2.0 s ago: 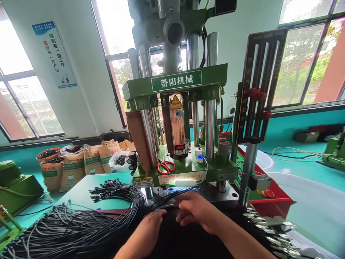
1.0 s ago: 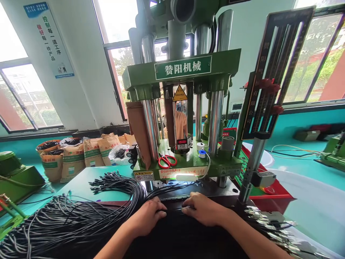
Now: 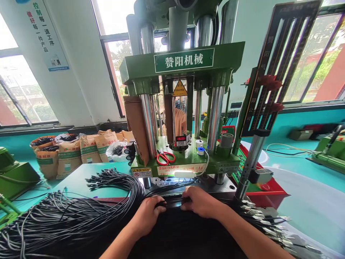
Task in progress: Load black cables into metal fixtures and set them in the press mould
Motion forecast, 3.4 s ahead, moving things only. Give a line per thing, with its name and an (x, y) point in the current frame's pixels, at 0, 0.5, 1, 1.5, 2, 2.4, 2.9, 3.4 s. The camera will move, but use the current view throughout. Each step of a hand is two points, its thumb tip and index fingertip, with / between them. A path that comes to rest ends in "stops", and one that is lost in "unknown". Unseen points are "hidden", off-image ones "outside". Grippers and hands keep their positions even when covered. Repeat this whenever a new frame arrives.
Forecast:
left hand: (165, 209)/(168, 207) (163, 204)/(165, 207) (163, 201)/(164, 206) (165, 209)/(166, 203) (167, 210)/(168, 202) (166, 207)/(166, 202) (162, 203)/(164, 200) (160, 200)/(159, 198)
right hand: (184, 208)/(184, 207) (184, 210)/(184, 209) (180, 208)/(185, 212) (178, 207)/(178, 209) (176, 206)/(176, 206) (174, 202)/(177, 206) (176, 207)/(173, 205) (183, 202)/(184, 204)

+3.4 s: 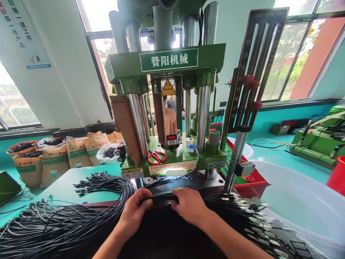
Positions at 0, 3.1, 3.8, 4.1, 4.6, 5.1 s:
bunch of black cables with bare metal plugs: (162, 198) (194, 255) (192, 255) stops
left hand: (152, 200)/(151, 199) outside outside outside outside outside
right hand: (175, 201)/(176, 202) (207, 231)/(196, 222) (205, 236)/(194, 223) (204, 237)/(194, 224) (205, 238)/(194, 226) (203, 242)/(193, 225)

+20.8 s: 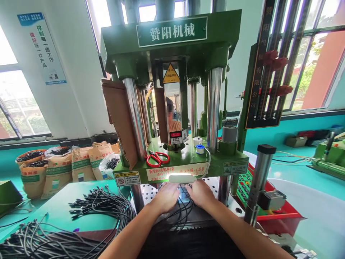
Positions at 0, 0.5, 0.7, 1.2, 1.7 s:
left hand: (179, 193)/(182, 186) (174, 194)/(176, 185) (174, 193)/(177, 183) (176, 193)/(175, 184) (178, 188)/(177, 186)
right hand: (187, 187)/(186, 185) (189, 190)/(186, 190) (189, 188)/(185, 189) (180, 188)/(177, 186) (180, 188)/(179, 190)

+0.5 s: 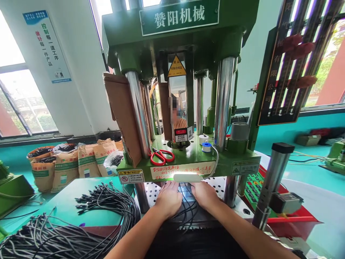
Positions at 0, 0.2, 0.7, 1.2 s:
left hand: (179, 193)/(180, 184) (179, 192)/(181, 181) (181, 191)/(179, 182) (183, 187)/(181, 184)
right hand: (194, 188)/(190, 189) (194, 187)/(190, 188) (185, 187)/(181, 184) (184, 187)/(184, 188)

